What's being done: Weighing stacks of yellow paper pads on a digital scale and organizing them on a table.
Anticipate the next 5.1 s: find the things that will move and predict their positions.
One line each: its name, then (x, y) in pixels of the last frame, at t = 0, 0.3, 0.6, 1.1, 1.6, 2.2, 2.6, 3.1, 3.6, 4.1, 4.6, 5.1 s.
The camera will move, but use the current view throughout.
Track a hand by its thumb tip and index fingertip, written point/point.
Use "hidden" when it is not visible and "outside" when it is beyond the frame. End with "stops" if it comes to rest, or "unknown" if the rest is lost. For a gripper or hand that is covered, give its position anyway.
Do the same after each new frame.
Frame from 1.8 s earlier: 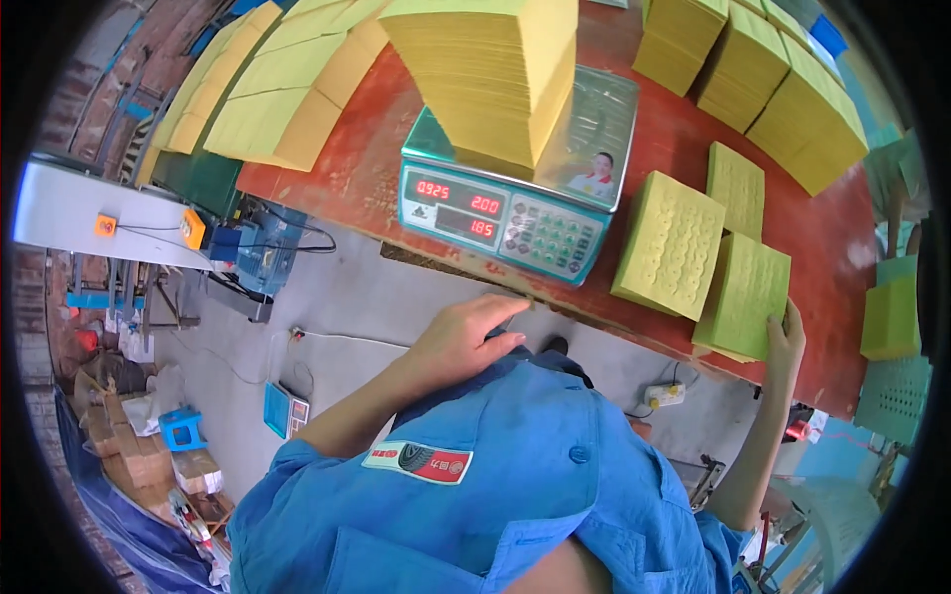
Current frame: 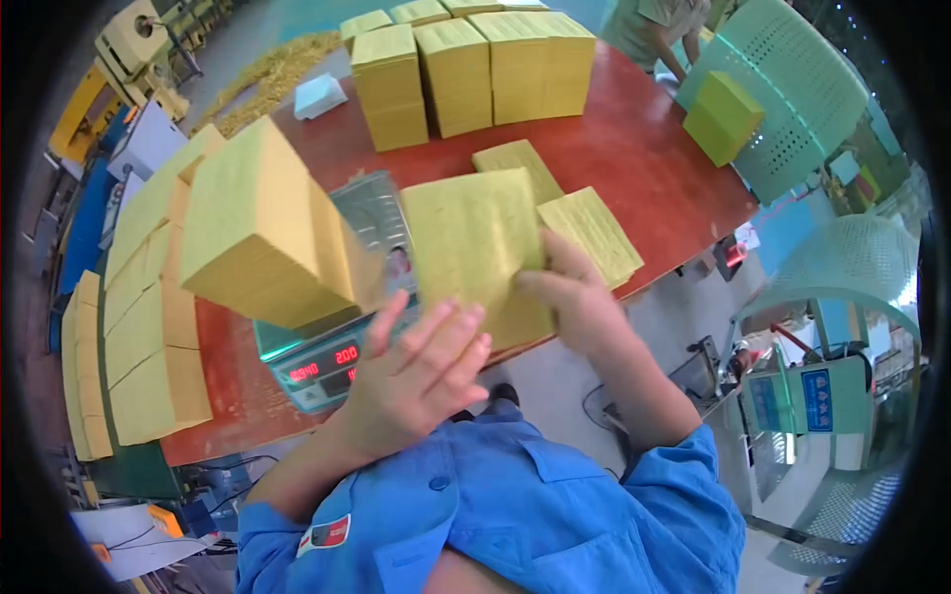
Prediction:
tall stack of yellow paper pads: (270, 235) (270, 235) (270, 235) (270, 235) (292, 222) (300, 268) (272, 177) (313, 118) (351, 102) stops
thin embossed yellow paper pad: (475, 252) (602, 240) stops
left hand: (477, 385)/(480, 363) (394, 350)/(376, 306) (308, 383)/(296, 347) (172, 339)/(169, 311) (211, 183)/(248, 187) (226, 239)/(276, 246) (199, 180)/(241, 176) (270, 106)/(289, 111) (320, 87)/(342, 107) (286, 123)/(291, 127) (188, 237)/(180, 233) (188, 230)/(181, 233)
right hand: (519, 278)/(509, 232) (632, 241)/(619, 211) (628, 244)/(613, 215) (580, 223)/(573, 187) (351, 178)/(347, 180) (394, 346)/(388, 334) (371, 209)/(366, 211) (365, 129)/(362, 141) (375, 154)/(378, 154) (325, 270)/(303, 255) (239, 396)/(237, 390) (255, 405)/(256, 402)

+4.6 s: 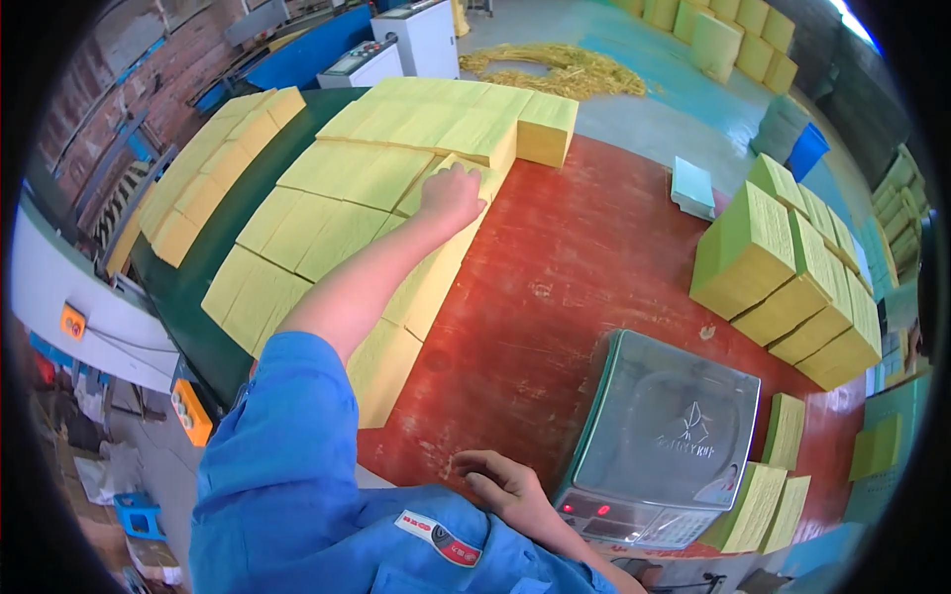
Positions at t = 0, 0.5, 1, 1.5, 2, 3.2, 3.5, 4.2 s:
short stack of yellow paper pads: (547, 129) (547, 129) (547, 129) (541, 131) (567, 217) (667, 423) (728, 432) (715, 438)
short stack of yellow paper pads: (409, 290) (409, 290) (409, 290) (409, 290) (409, 290) (409, 290) (409, 290) (388, 376)
left hand: (479, 204)/(469, 187) (480, 193)/(466, 185) (518, 162)/(496, 148) (559, 99)/(559, 81) (597, 193)/(596, 168) (614, 435)/(625, 408) (688, 436)/(707, 431) (398, 401)/(373, 342)
right hand: (471, 478)/(462, 460) (453, 468)/(450, 457) (483, 469)/(482, 450) (471, 495)/(481, 472) (480, 479)/(482, 462) (663, 529)/(733, 504) (746, 470)/(775, 434) (588, 543)/(592, 516)

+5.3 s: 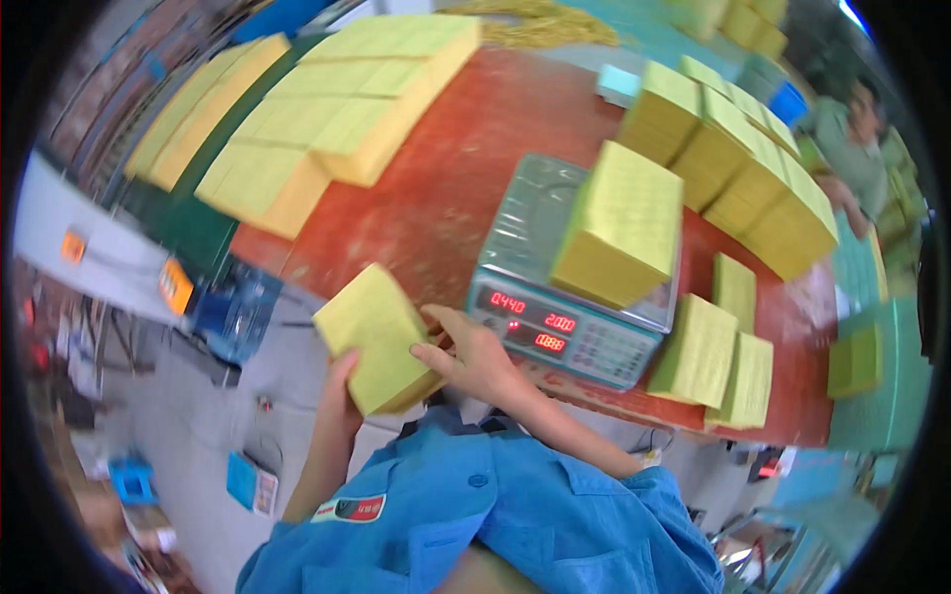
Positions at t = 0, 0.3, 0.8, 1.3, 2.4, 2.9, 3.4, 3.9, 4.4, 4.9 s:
short stack of yellow paper pads: (380, 339) (526, 282) (675, 169) (673, 174) (653, 165) stops
left hand: (353, 351)/(357, 330) (385, 268)/(427, 245) (669, 117)/(651, 131) (663, 123)/(646, 135) (437, 168)/(453, 161) (346, 308)/(359, 304) (405, 232)/(421, 231) (645, 369)/(662, 364) (730, 445)/(738, 433) (732, 409)/(733, 406)
right hand: (422, 349)/(439, 309) (604, 303)/(572, 278) (710, 194)/(682, 195) (705, 208)/(680, 206) (714, 268)/(690, 245) (640, 415)/(627, 399) (619, 411)/(608, 395) (582, 423)/(574, 407) (654, 460)/(649, 447) (707, 465)/(701, 453)

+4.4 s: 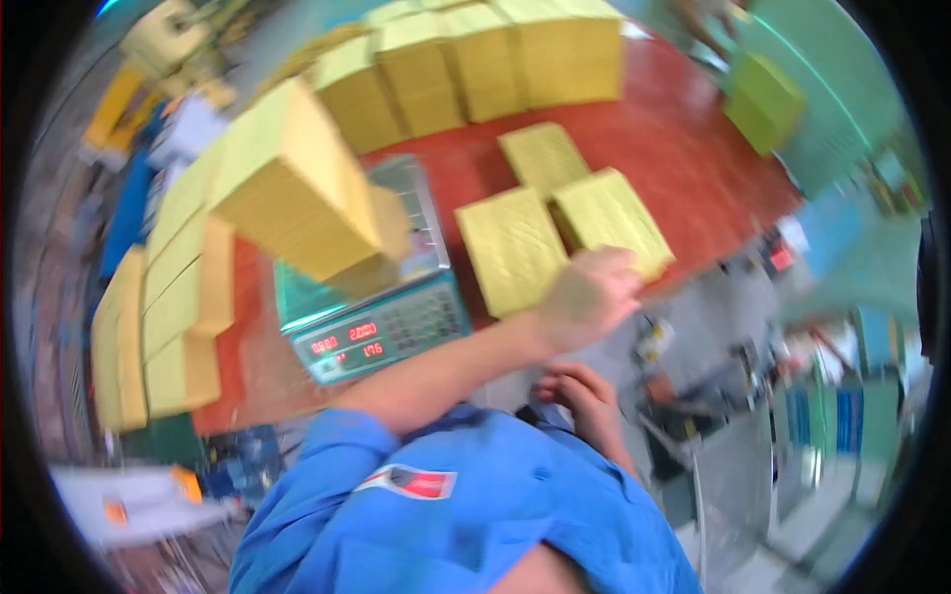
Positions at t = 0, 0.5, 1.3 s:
left hand: (629, 310)/(626, 292) (612, 269)/(611, 264) (624, 280)/(625, 275)
right hand: (561, 379)/(548, 369) (640, 338)/(625, 331) (691, 264)/(674, 260)

